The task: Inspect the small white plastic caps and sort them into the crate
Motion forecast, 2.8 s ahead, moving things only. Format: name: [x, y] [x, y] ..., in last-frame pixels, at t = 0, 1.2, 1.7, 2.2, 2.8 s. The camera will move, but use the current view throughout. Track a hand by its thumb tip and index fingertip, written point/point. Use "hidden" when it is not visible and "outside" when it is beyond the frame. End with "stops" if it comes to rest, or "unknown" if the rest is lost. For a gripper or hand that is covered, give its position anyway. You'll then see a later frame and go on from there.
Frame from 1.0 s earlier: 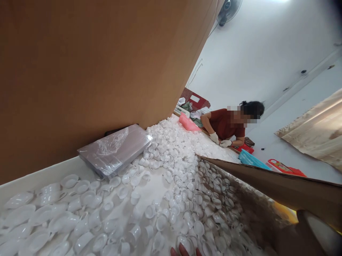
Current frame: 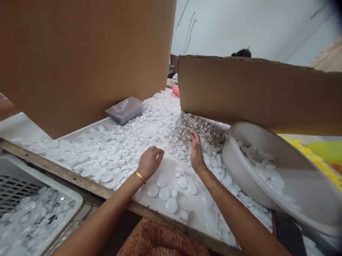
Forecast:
handful of white plastic caps: [170, 191] [170, 191] [172, 200] [179, 193] [161, 173]
left hand: [163, 153]/[165, 155] [164, 167]/[165, 164] [161, 207]/[175, 184] [177, 204]/[182, 184] [167, 185]/[165, 170]
right hand: [193, 142]/[193, 131] [187, 182]/[184, 172] [189, 202]/[187, 191] [183, 199]/[183, 187] [166, 170]/[163, 168]

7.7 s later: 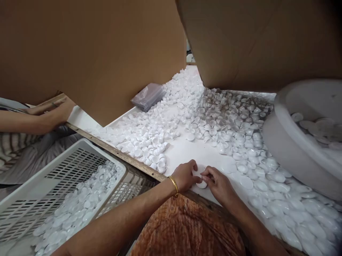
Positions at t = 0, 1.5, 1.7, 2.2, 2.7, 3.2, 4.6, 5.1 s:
left hand: [202, 182]/[199, 173] [184, 152]/[184, 150] [190, 150]/[190, 150] [188, 143]/[189, 138] [196, 142]/[196, 137] [199, 144]/[202, 135] [205, 145]/[206, 139] [195, 158]/[195, 158]
right hand: [204, 177]/[203, 179] [213, 183]/[208, 179] [213, 181]/[208, 177] [206, 165]/[202, 165] [218, 157]/[212, 155] [208, 146]/[209, 138] [214, 150]/[211, 149] [224, 144]/[220, 142]

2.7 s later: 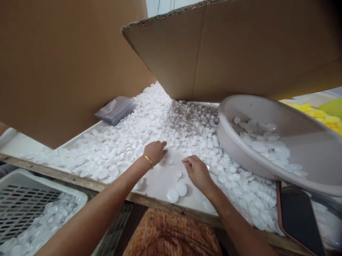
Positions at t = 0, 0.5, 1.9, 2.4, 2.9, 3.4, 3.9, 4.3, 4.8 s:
white plastic cap: hidden hidden hidden hidden hidden hidden [178, 152] [179, 165] [179, 173]
left hand: [167, 151]/[167, 146] [171, 152]/[173, 144] [176, 153]/[176, 147] [167, 168]/[168, 168] [185, 168]/[183, 165] [201, 174]/[200, 176] [182, 151]/[180, 148] [179, 167]/[178, 163] [179, 176]/[180, 170]
right hand: [187, 162]/[182, 161] [178, 154]/[179, 146] [184, 157]/[181, 156] [191, 149]/[188, 148] [197, 168]/[197, 165] [211, 163]/[206, 161] [186, 151]/[183, 151] [183, 164]/[179, 161] [189, 168]/[186, 167]

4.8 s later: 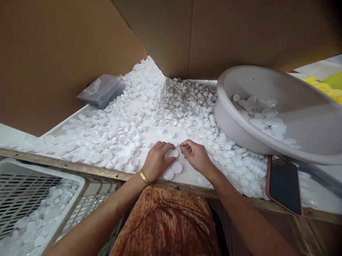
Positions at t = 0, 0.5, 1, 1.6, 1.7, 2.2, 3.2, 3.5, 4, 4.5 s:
left hand: [172, 157]/[174, 150] [174, 156]/[176, 155] [172, 161]/[174, 157] [172, 160]/[177, 157] [173, 161]/[178, 157] [174, 167]/[180, 159] [187, 155]/[185, 149] [183, 156]/[185, 148] [187, 153]/[188, 154] [188, 153]/[189, 154]
right hand: [182, 148]/[180, 148] [178, 153]/[176, 151] [178, 153]/[175, 155] [178, 153]/[176, 156] [179, 155]/[175, 156] [182, 164]/[174, 155] [194, 159]/[194, 156] [193, 161]/[193, 157] [190, 159]/[193, 157] [193, 165]/[188, 160]

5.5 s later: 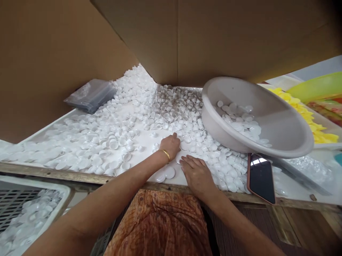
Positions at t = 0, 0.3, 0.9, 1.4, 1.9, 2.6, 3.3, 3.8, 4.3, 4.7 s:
white plastic cap: hidden hidden [166, 149] [170, 150] [168, 147] [169, 150] [176, 159] stops
white plastic cap: hidden hidden hidden hidden hidden hidden hidden [163, 154] [152, 153] [152, 151]
left hand: [179, 150]/[178, 146] [166, 138]/[165, 139] [162, 150]/[160, 152] [167, 152]/[167, 152] [165, 153]/[167, 152] [166, 156]/[168, 153] [172, 143]/[172, 145] [152, 139]/[154, 143] [150, 152]/[151, 149] [153, 150]/[152, 148]
right hand: [184, 167]/[179, 161] [181, 165]/[176, 161] [166, 150]/[167, 150] [168, 150]/[171, 149] [170, 150]/[166, 144] [177, 147]/[172, 143] [186, 148]/[188, 150] [177, 142]/[174, 141] [159, 156]/[159, 152] [156, 155]/[154, 155]

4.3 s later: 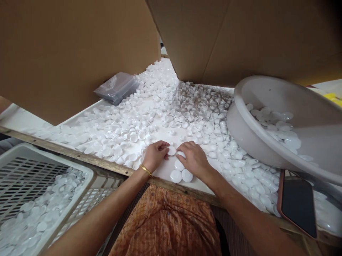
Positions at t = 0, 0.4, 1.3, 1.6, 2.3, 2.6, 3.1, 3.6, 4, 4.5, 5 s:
white plastic cap: [172, 151] [172, 149] [172, 148] [171, 150] [174, 149] [168, 158] stops
left hand: [170, 149]/[170, 147] [172, 148]/[171, 146] [174, 147]/[171, 146] [173, 145]/[172, 148] [176, 148]/[177, 147] [171, 156]/[169, 155] [179, 146]/[179, 148] [170, 141]/[173, 140] [171, 142]/[171, 140] [171, 143]/[172, 144] [172, 143]/[171, 145]
right hand: [178, 155]/[178, 151] [177, 154]/[173, 153] [175, 156]/[171, 152] [173, 157]/[171, 153] [177, 157]/[173, 154] [191, 166]/[187, 157] [222, 160]/[221, 164] [183, 140]/[180, 139] [178, 146]/[172, 144] [174, 150]/[172, 150] [198, 152]/[194, 148]

